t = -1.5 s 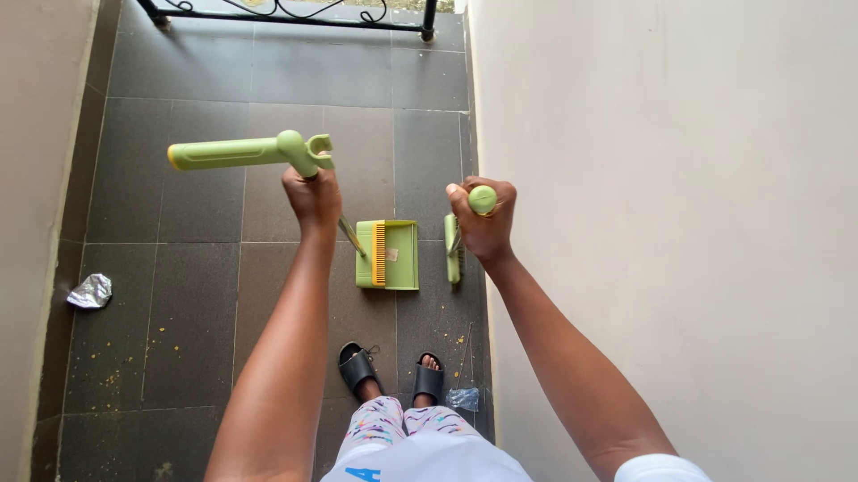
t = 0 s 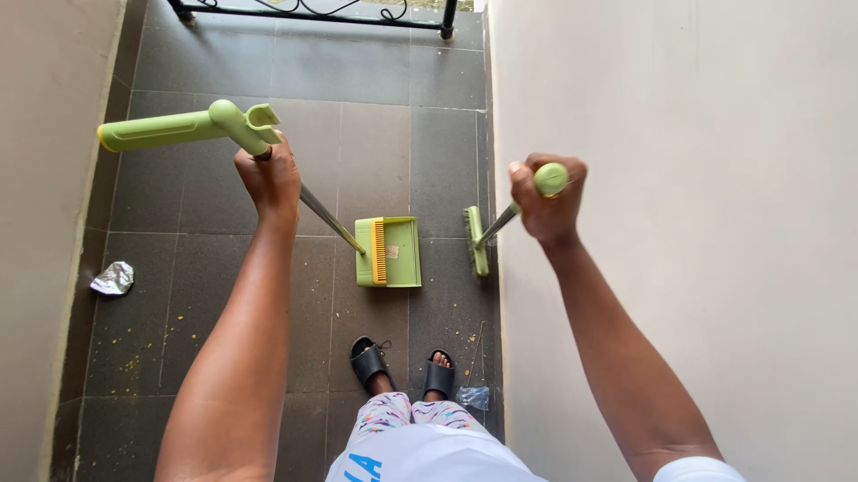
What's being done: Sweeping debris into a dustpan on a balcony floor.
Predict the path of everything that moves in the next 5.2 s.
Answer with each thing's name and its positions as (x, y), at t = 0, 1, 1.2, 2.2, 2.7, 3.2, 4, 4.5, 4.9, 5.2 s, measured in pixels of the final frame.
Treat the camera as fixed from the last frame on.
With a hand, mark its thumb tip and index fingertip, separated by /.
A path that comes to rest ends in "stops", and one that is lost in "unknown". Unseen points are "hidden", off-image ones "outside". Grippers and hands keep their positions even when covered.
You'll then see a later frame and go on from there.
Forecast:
green long-handled dustpan: (387, 252) (332, 241) (321, 243) (313, 248) (303, 245) (223, 236) (156, 241) (142, 242) (150, 240) (159, 229)
green broom with metal pole: (476, 242) (446, 231) (378, 234) (327, 249) (347, 230) (264, 246) (229, 239) (67, 241) (105, 210) (225, 203)
left hand: (274, 132)/(280, 158) (213, 133)/(224, 149) (223, 133)/(232, 155) (232, 145)/(244, 179) (143, 143)/(166, 160) (104, 133)/(123, 159) (9, 113)/(27, 143) (34, 112)/(47, 150) (25, 119)/(50, 161) (19, 128)/(43, 164)
right hand: (516, 164)/(528, 199) (419, 195)/(429, 221) (386, 201)/(394, 228) (395, 190)/(401, 192) (435, 150)/(454, 187) (300, 184)/(313, 212) (235, 172)/(245, 205) (135, 177)/(147, 190) (139, 150)/(161, 181) (198, 158)/(217, 187)

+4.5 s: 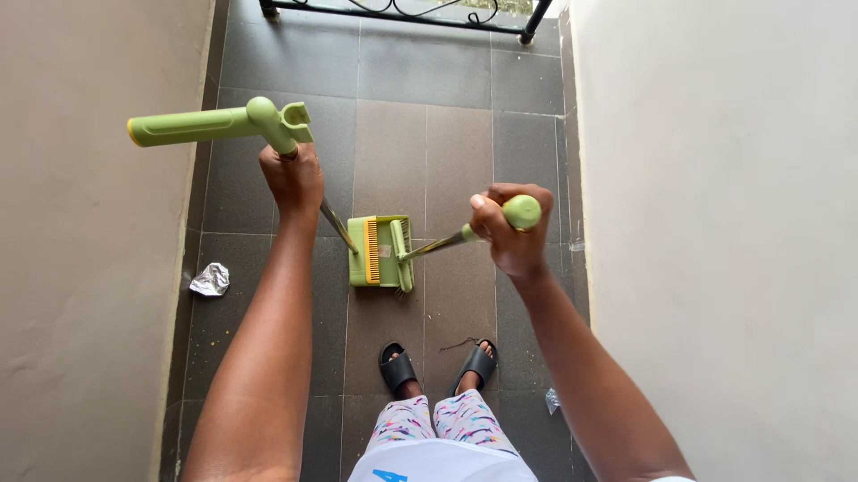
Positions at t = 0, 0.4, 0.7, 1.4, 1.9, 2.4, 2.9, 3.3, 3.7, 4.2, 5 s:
green long-handled dustpan: (379, 252) (382, 250) (391, 239) (387, 236) (292, 232) (255, 232) (209, 233) (203, 230) (191, 232) (138, 248) (121, 278)
green broom with metal pole: (402, 257) (482, 231) (522, 220) (453, 222) (414, 221) (246, 226) (361, 240) (192, 234) (161, 220) (220, 221) (171, 163)
left hand: (297, 124)/(305, 161) (290, 131)/(299, 172) (283, 140)/(296, 175) (235, 127)/(247, 141) (156, 128)/(169, 140) (174, 119)/(184, 154) (86, 120)/(97, 148) (95, 114)/(104, 148) (12, 117)/(37, 154) outside outside
right hand: (477, 197)/(486, 210) (539, 177)/(553, 206) (496, 176)/(511, 204) (553, 157)/(572, 194) (423, 185)/(432, 215) (382, 177)/(392, 164) (354, 176)/(359, 207) (297, 180)/(311, 172) (271, 151)/(282, 142) (198, 153)/(223, 183) (113, 94)/(164, 110)

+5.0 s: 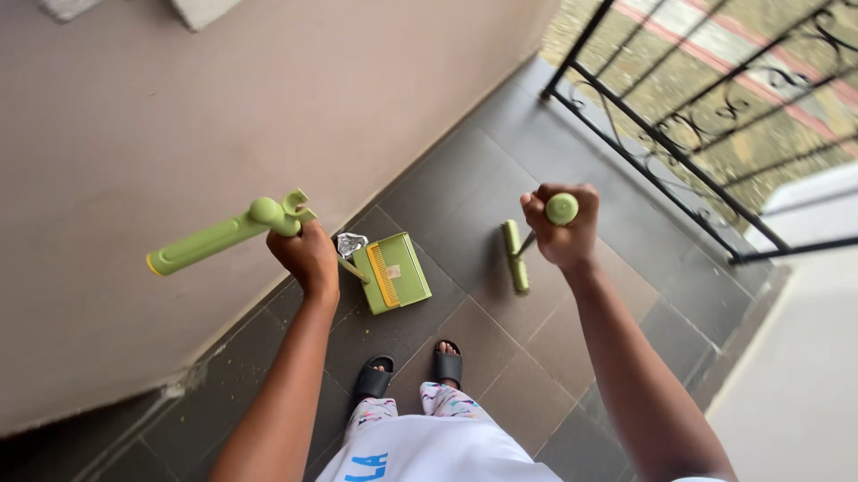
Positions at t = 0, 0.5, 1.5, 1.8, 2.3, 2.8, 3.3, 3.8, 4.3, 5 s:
green long-handled dustpan: (391, 273) (382, 293) (328, 267) (327, 269) (320, 274) (317, 279) (322, 282) (351, 286) (405, 382) outside
green broom with metal pole: (516, 257) (412, 292) (365, 226) (330, 255) (410, 188) (320, 262) (363, 238) (382, 292) (508, 416) outside
left hand: (301, 208)/(314, 233) (292, 263)/(305, 270) (241, 239)/(256, 251) (227, 236)/(240, 248) (200, 240)/(216, 253) (201, 226)/(224, 250) (206, 226)/(230, 253) (216, 244)/(236, 264) (330, 232)/(324, 281) (589, 432)/(578, 456)
right hand: (527, 195)/(547, 227) (482, 227)/(487, 222) (356, 152)/(384, 165) (386, 117)/(413, 139) (354, 138)/(382, 150) (310, 112)/(337, 130) (304, 150)/(330, 162) (414, 137)/(467, 157) (664, 268)/(681, 311) outside

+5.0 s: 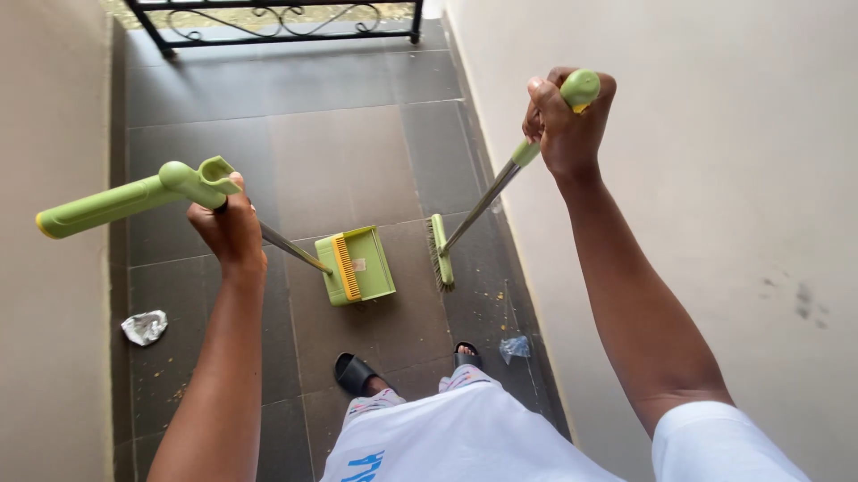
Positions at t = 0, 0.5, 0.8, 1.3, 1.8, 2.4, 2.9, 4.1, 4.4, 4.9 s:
green long-handled dustpan: (355, 265) (483, 261) (511, 263) (504, 256) (499, 258) (498, 264) (490, 264) (393, 283) (388, 287) (402, 281)
green broom with metal pole: (441, 252) (576, 233) (609, 229) (574, 226) (616, 214) (568, 235) (575, 235) (424, 278) (441, 272) (491, 260)
thin brown stick: hidden (542, 298) (542, 298) (542, 298) (542, 298) hidden hidden (456, 323) (437, 324) (437, 324)
left hand: (238, 179)/(241, 198) (399, 185)/(405, 198) (438, 185)/(445, 210) (428, 196)/(432, 213) (408, 193)/(416, 210) (419, 197)/(428, 215) (415, 196)/(425, 217) (339, 202)/(345, 226) (344, 200)/(349, 224) (329, 209)/(338, 229)
right hand: (535, 80)/(551, 116) (623, 148)/(635, 175) (616, 173)/(621, 183) (607, 190)/(617, 213) (646, 172)/(661, 196) (673, 171)/(681, 183) (579, 209)/(591, 231) (490, 241)/(505, 232) (556, 207)/(571, 199) (488, 218)/(498, 239)

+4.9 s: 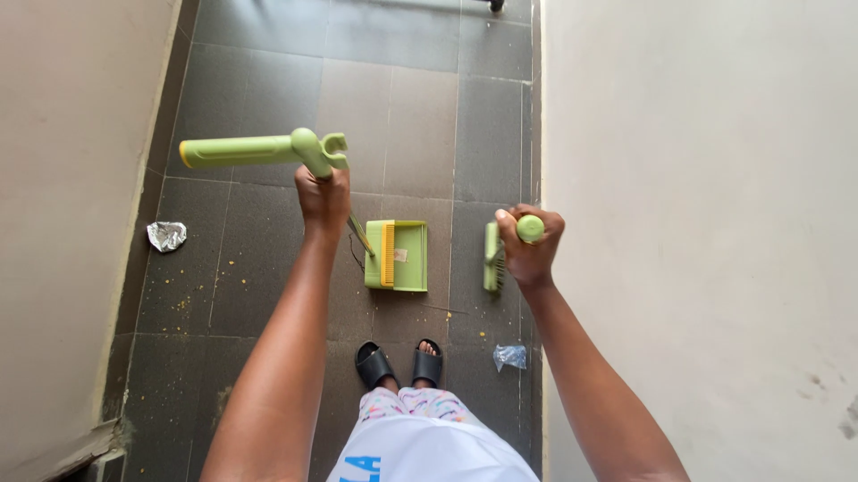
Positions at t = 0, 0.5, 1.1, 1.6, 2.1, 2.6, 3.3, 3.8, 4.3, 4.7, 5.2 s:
green long-handled dustpan: (397, 254) (401, 258) (370, 256) (306, 253) (199, 237) (197, 236) (198, 235) (209, 237) (207, 239) (179, 238) (87, 228)
green broom with metal pole: (492, 257) (445, 255) (394, 266) (330, 256) (311, 244) (161, 228) (303, 243) (180, 222) (304, 235) (138, 236) (175, 217)
short black string: (354, 249) (354, 249) (354, 249) (354, 249) (354, 249) (321, 242) (209, 220) (209, 227) (208, 230) (157, 224) (86, 216)
left hand: (338, 159)/(342, 182) (332, 164)/(336, 178) (327, 159)/(328, 185) (172, 128)/(182, 147) (91, 110)/(86, 134) (101, 117)/(97, 140) (71, 118)/(67, 141) (56, 128)/(57, 148) (58, 120)/(62, 144) (46, 116)/(52, 142) outside
right hand: (501, 210)/(506, 236) (583, 159)/(600, 159) (475, 197)/(481, 216) (409, 170)/(426, 213) (314, 187)/(320, 211) (279, 162)/(287, 164) (301, 184)/(309, 211) (297, 142)/(307, 176) (304, 168)/(315, 195) (277, 129)/(280, 137) (187, 157)/(200, 194)

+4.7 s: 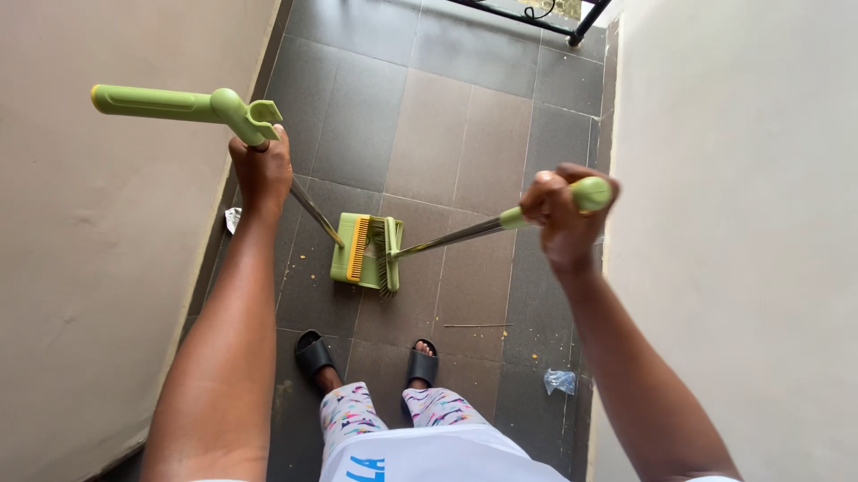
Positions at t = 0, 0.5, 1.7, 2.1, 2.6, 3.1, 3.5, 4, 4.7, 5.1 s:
green long-handled dustpan: (365, 250) (295, 234) (194, 219) (193, 220) (181, 222) (210, 243) (212, 265) (199, 286) (143, 282) (139, 289)
green broom with metal pole: (389, 256) (422, 242) (318, 225) (175, 219) (214, 157) (197, 217) (191, 191) (185, 252) (145, 150) (91, 258)
crumpled silver foil: (233, 220) (233, 220) (233, 220) (233, 220) (233, 220) (233, 220) (233, 220) (233, 220) (233, 220) (65, 276)
short black string: (357, 238) (336, 233) hidden hidden hidden hidden hidden hidden hidden hidden
left hand: (277, 124)/(278, 149) (161, 96)/(165, 117) (62, 74)/(70, 107) (57, 88)/(66, 122) (12, 141)/(37, 170) (36, 253)/(72, 268) (7, 342)/(56, 346) (75, 325)/(91, 327) outside/(8, 327) outside
right hand: (551, 178)/(556, 186) (446, 189)/(454, 225) (305, 168)/(312, 199) (269, 150)/(276, 183) (205, 104)/(232, 137) (229, 121)/(252, 134) (154, 108)/(200, 118) (141, 162)/(182, 161) (29, 87)/(76, 88) outside/(24, 127)

